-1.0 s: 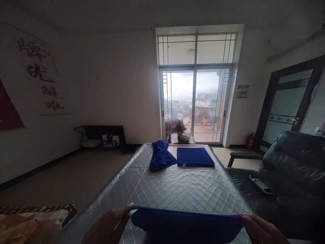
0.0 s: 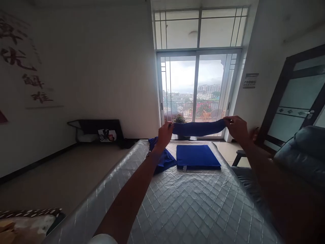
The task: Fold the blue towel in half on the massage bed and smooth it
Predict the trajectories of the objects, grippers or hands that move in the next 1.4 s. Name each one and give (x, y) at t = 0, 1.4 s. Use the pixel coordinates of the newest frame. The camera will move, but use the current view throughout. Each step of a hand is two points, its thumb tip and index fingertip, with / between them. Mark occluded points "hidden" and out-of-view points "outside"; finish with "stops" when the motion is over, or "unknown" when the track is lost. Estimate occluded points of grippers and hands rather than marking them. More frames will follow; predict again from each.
folded blue towel: (199, 128) (197, 155)
left hand: (173, 125)/(173, 123) (164, 163)/(161, 160)
right hand: (224, 119)/(223, 118) (206, 166)/(204, 164)

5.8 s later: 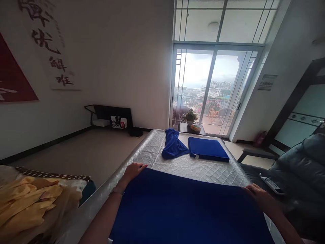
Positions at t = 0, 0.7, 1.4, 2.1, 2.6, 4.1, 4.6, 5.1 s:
blue towel with white tag: (188, 210) (190, 194) stops
left hand: (147, 164)/(141, 171) (150, 158)/(146, 162) (186, 173)/(186, 170) (151, 165)/(149, 160) (151, 165)/(149, 160) (157, 167)/(157, 162) (187, 174)/(184, 167) (151, 166)/(148, 160)

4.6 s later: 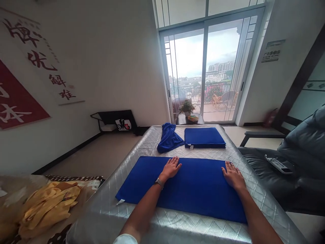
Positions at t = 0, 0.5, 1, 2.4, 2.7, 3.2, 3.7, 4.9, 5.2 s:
left hand: (181, 165)/(179, 158) (148, 161)/(146, 156) (147, 161)/(146, 156) (182, 166)/(181, 159) (160, 162)/(159, 157) (148, 161)/(146, 156) (147, 161)/(145, 156) (182, 166)/(181, 159) (162, 161)/(161, 156)
right hand: (223, 168)/(226, 162) (224, 168)/(227, 162) (186, 164)/(188, 158) unknown

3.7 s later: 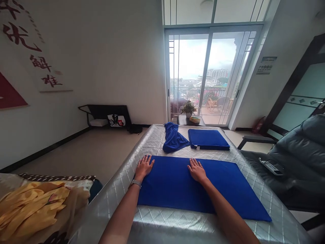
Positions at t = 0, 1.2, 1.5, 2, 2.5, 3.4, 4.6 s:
left hand: (154, 161)/(150, 155) (191, 166)/(189, 159) (170, 161)/(167, 155) (155, 159)/(151, 154) (154, 159)/(152, 154) (173, 161)/(169, 156) (154, 159)/(150, 154)
right hand: (189, 165)/(190, 159) (226, 167)/(229, 162) (227, 168)/(229, 162) (227, 167)/(229, 162) (190, 165)/(192, 159) (223, 168)/(225, 162) (218, 165)/(219, 160)

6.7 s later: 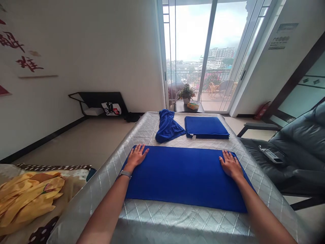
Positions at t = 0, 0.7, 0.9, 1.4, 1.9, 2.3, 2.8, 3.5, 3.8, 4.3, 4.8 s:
left hand: (149, 150)/(145, 144) (145, 150)/(141, 144) (145, 150)/(141, 145) (145, 150)/(141, 145) (159, 150)/(156, 144) (176, 165)/(174, 155) (136, 170)/(132, 161) (136, 171)/(132, 161) (136, 170)/(131, 160) (188, 183)/(187, 167) (137, 177)/(131, 166)

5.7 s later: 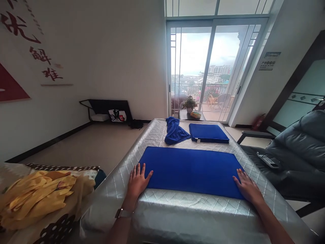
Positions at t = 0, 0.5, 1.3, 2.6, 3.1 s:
right hand: (235, 179)/(237, 170) (216, 172)/(217, 164) (216, 172)/(219, 165) (232, 174)/(236, 167) (224, 167)/(226, 162)

